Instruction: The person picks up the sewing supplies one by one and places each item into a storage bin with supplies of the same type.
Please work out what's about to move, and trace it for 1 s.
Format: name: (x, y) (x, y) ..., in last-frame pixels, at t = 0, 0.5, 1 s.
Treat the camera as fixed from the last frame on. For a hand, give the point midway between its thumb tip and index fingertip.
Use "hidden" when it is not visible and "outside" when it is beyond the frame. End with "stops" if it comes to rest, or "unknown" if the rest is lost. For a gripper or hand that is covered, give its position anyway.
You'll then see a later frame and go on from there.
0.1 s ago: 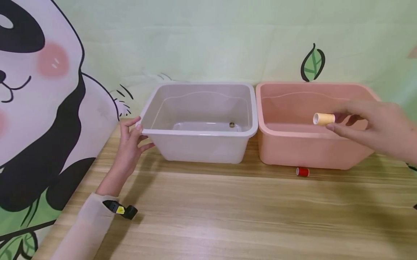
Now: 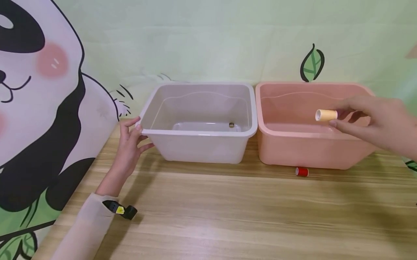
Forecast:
yellow thread spool: (326, 116) (330, 102) (331, 86)
right hand: (319, 121) (322, 109) (322, 91)

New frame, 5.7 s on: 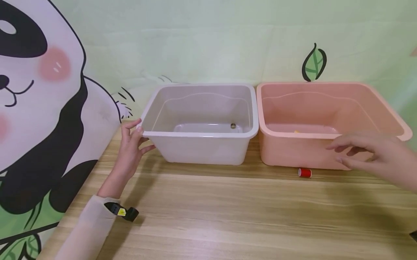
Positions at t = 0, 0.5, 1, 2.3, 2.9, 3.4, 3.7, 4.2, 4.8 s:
red thread spool: (305, 173) (305, 173) (305, 173) (305, 173) (296, 177) (295, 178) (295, 177) (297, 176) (298, 172)
right hand: (322, 152) (310, 164) (305, 172) (298, 172) (286, 175) (284, 176) (285, 176) (286, 176) (288, 172)

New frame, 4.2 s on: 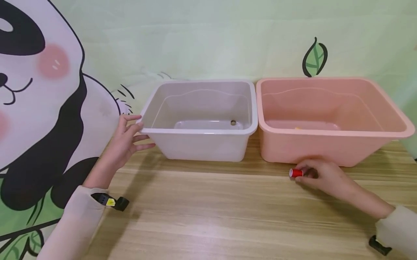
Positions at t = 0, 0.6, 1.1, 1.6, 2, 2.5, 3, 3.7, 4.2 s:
red thread spool: (296, 173) (298, 169) (299, 164) (303, 163) (303, 162) (308, 155) (310, 151) (326, 128) (332, 125)
right hand: (286, 173) (288, 169) (288, 165) (293, 163) (293, 162) (299, 156) (302, 152) (315, 135) (320, 131)

